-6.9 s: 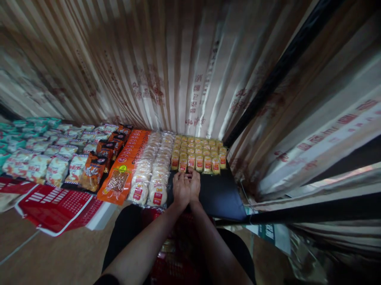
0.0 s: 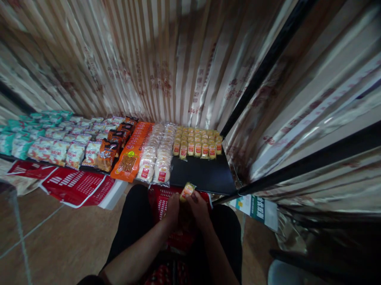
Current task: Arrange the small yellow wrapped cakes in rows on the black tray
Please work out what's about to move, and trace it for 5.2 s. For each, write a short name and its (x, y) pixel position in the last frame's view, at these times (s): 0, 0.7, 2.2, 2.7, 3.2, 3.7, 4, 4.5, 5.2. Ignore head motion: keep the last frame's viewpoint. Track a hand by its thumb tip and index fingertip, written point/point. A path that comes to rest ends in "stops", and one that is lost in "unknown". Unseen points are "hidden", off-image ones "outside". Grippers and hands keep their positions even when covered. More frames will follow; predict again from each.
small yellow wrapped cake: (188, 191) (189, 187) (193, 170) (194, 164) (193, 157) (192, 155) (192, 154) (197, 151) (197, 151)
left hand: (178, 195)/(182, 199) (180, 190)/(185, 192) (189, 174)/(192, 173) (191, 169)/(194, 165) (192, 162)/(193, 158) (191, 159)/(191, 156) (190, 158)/(190, 155) (193, 155)/(194, 150) (197, 134)/(196, 130)
right hand: (186, 194)/(186, 191) (190, 188)/(192, 187) (196, 173)/(196, 168) (196, 168)/(196, 162) (195, 161)/(196, 155) (193, 159)/(196, 153) (193, 158)/(196, 152) (203, 152)/(203, 148) (199, 132)/(200, 129)

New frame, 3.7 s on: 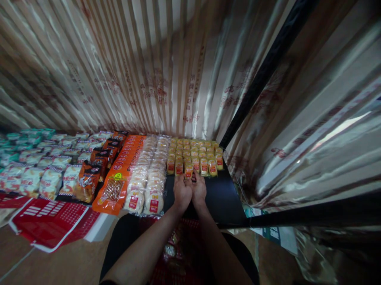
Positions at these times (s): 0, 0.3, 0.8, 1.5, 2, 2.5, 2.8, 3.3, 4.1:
left hand: (186, 180)/(186, 175) (186, 179)/(186, 174) (189, 176)/(190, 168) (192, 147)/(190, 142) (191, 148)/(190, 143) (190, 148)/(188, 142) (189, 147)/(184, 141) (190, 149)/(188, 143) (191, 157)/(188, 150)
right hand: (190, 178)/(192, 170) (189, 177)/(193, 169) (201, 171)/(200, 165) (194, 145)/(195, 141) (195, 145)/(196, 141) (199, 146)/(201, 141) (198, 146)/(201, 141) (193, 147)/(195, 141) (194, 155)/(194, 151)

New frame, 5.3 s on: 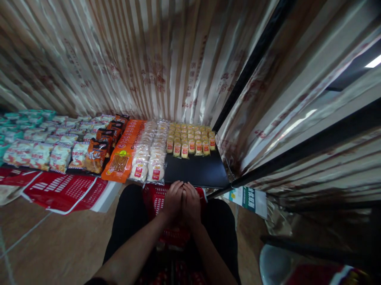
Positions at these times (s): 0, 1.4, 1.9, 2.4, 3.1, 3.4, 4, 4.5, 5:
small yellow wrapped cake: hidden hidden hidden hidden hidden (174, 205) (173, 209) (178, 208) (183, 207)

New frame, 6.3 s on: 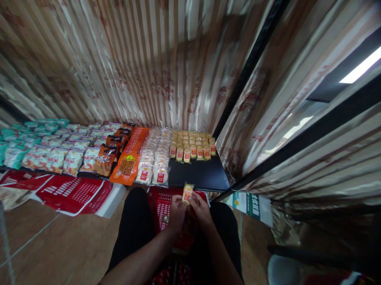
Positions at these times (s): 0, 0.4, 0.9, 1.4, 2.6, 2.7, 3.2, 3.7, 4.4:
small yellow wrapped cake: (188, 193) (190, 189) (193, 181) (196, 175) (196, 164) (196, 163) (196, 159) stops
left hand: (187, 202)/(183, 198) (188, 196)/(186, 193) (189, 187)/(189, 186) (192, 179)/(193, 178) (193, 167)/(195, 164) (194, 167)/(195, 163) (194, 164)/(196, 160) (194, 164)/(196, 160) (193, 167)/(196, 161)
right hand: (189, 197)/(188, 191) (192, 192)/(192, 186) (196, 184)/(197, 183) (197, 178)/(199, 176) (198, 165)/(199, 162) (198, 164)/(199, 161) (198, 160)/(199, 157) stops

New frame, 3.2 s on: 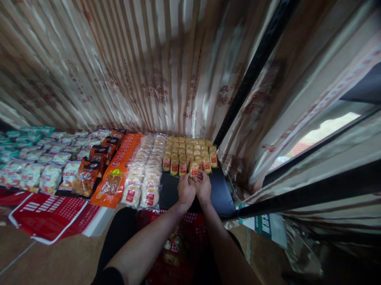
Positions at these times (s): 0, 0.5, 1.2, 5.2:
left hand: (189, 181)/(192, 175) (189, 181)/(193, 175) (188, 184)/(193, 176) (178, 232)/(181, 230)

